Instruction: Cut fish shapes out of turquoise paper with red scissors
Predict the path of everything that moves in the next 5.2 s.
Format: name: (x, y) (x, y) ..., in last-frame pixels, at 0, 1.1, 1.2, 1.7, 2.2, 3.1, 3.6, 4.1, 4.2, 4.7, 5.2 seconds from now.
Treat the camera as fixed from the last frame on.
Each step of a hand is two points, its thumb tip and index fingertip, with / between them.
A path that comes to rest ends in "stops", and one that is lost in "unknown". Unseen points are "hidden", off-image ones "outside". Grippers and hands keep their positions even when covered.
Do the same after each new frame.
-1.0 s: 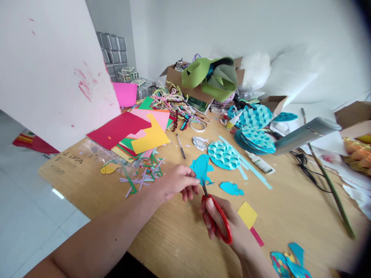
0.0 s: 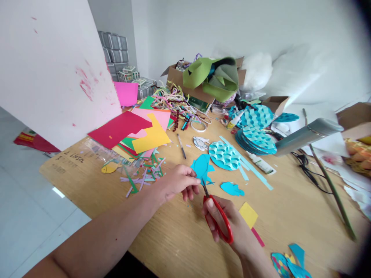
left hand: (202, 182)/(197, 182) (205, 180)/(198, 182) (204, 178)/(198, 181) (203, 181)/(197, 183) (202, 181)/(197, 184) (204, 181)/(198, 184) (202, 181)/(198, 184) (205, 172)/(200, 176) (204, 171)/(198, 173) (205, 172)/(197, 172) (207, 180)/(201, 183)
right hand: (200, 200)/(202, 216) (201, 199)/(205, 216) (201, 199)/(205, 217) (202, 199)/(203, 217) (200, 200)/(203, 216) (203, 197)/(201, 215) (202, 198)/(201, 215) (204, 197)/(201, 216) (202, 199)/(201, 218) (210, 193)/(200, 212) (213, 194)/(202, 212)

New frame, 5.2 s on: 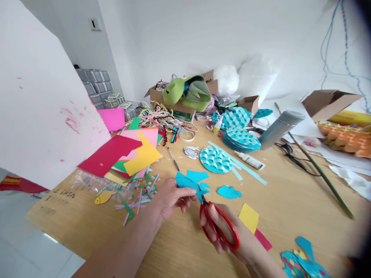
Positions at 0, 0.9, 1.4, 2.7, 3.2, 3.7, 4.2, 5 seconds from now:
right hand: (206, 203)/(201, 225) (205, 206)/(201, 228) (204, 206)/(200, 227) (202, 207)/(202, 228) (201, 207)/(203, 229) (200, 208)/(204, 228) (202, 206)/(204, 227) (200, 209)/(205, 229)

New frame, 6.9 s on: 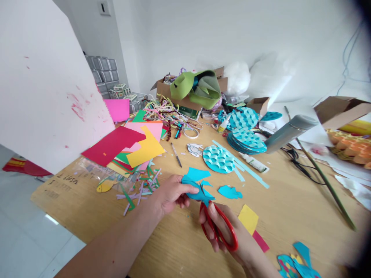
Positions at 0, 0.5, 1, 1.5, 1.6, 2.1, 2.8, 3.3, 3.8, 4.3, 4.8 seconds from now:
right hand: (205, 202)/(201, 222) (204, 208)/(203, 225) (197, 214)/(208, 230) (194, 213)/(206, 230) (194, 213)/(207, 231) (193, 214)/(207, 230) (193, 214)/(207, 228) (194, 214)/(209, 231) (192, 212)/(206, 224) (192, 211)/(205, 225) (195, 209)/(209, 227)

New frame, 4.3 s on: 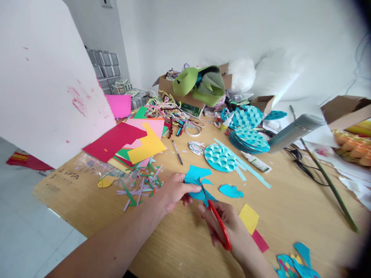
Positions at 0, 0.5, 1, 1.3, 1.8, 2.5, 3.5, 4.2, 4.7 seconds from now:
right hand: (192, 208)/(205, 223) (196, 206)/(209, 225) (199, 205)/(206, 225) (196, 213)/(208, 228) (195, 221)/(206, 228) (197, 217)/(208, 228) stops

